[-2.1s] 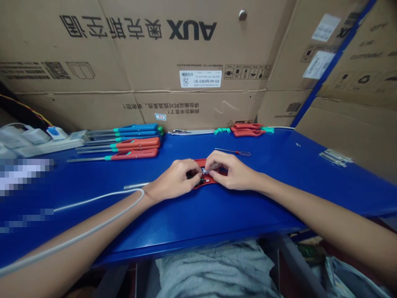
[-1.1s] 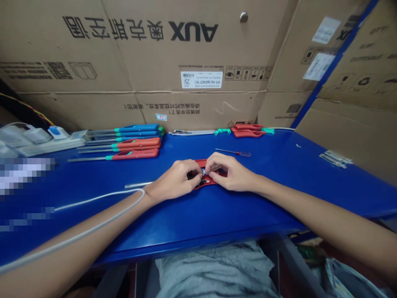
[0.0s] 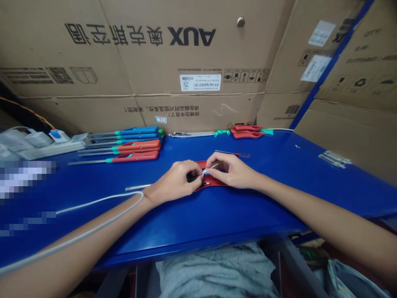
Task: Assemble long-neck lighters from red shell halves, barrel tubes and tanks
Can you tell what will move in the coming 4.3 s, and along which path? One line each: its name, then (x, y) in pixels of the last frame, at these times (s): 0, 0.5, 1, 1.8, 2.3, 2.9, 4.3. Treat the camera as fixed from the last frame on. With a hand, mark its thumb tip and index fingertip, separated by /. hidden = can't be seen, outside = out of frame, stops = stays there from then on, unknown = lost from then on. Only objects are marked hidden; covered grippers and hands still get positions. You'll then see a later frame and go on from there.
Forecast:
left hand: (199, 178)/(201, 180) (200, 178)/(201, 179) (201, 178)/(202, 179) (199, 176)/(201, 178) (198, 176)/(201, 180) (199, 176)/(202, 183) (206, 186)/(201, 178)

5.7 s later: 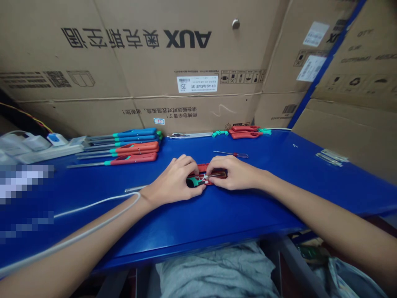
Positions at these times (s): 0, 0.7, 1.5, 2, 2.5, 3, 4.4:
silver metal barrel tube: (135, 190) (136, 188) (142, 185) stops
left hand: (204, 186)/(196, 179) (204, 186)/(196, 180) (204, 186)/(204, 184) (205, 186)/(203, 186) (204, 186)/(204, 186) (205, 186)/(204, 185) (203, 184)/(205, 181)
right hand: (212, 180)/(209, 179) (212, 180)/(209, 179) (212, 181)/(209, 182) (213, 181)/(208, 182) (214, 168)/(208, 170) (217, 174)/(213, 165) (219, 174)/(215, 162)

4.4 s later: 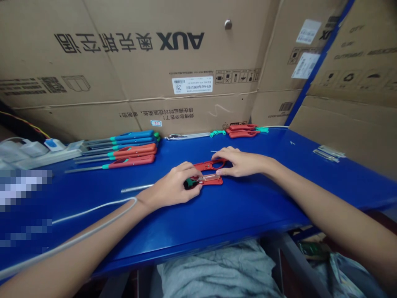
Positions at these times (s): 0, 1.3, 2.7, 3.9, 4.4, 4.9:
clear fuel tank with white valve: (210, 177) (207, 177) (201, 177) (203, 178) (206, 178) (206, 180)
silver metal barrel tube: (137, 189) (135, 187) (133, 184) (133, 185) (129, 193) (130, 194)
right hand: (217, 174)/(212, 162) (221, 182)/(213, 178) (207, 181)/(209, 179) (211, 184)/(214, 187) (210, 182)/(208, 181) (211, 181)/(207, 183)

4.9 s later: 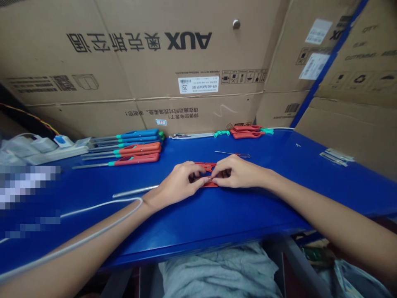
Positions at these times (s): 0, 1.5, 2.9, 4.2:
clear fuel tank with white valve: (210, 180) (216, 176) (218, 174) hidden
silver metal barrel tube: (135, 191) (177, 178) hidden hidden
left hand: (209, 179)/(210, 176) (176, 180)/(176, 181) (196, 167)/(198, 153) (185, 176)/(186, 173)
right hand: (215, 181)/(211, 183) (225, 177)/(232, 181) (215, 155)/(215, 150) (224, 175)/(224, 168)

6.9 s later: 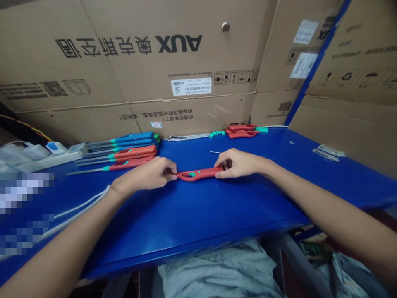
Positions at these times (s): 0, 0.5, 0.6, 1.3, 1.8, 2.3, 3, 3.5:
red lighter shell half with green trigger: (200, 177) (200, 169) (200, 169) (200, 169) (200, 169) (200, 172) (201, 173) (203, 174)
silver metal barrel tube: hidden hidden hidden hidden (138, 179) (134, 181) (142, 174) (148, 170)
left hand: (175, 176)/(175, 180) (179, 171)/(179, 173) (177, 171)/(178, 173) (175, 172)/(175, 174) (191, 172)/(190, 169) (190, 172)/(189, 174) (197, 175)/(198, 171) (195, 172)/(199, 173)
right hand: (216, 177)/(215, 173) (215, 165)/(215, 167) (216, 170)/(215, 167) (215, 168)/(218, 166) (213, 172)/(214, 168) (213, 173)/(213, 169) (211, 175)/(211, 172) (203, 178)/(204, 174)

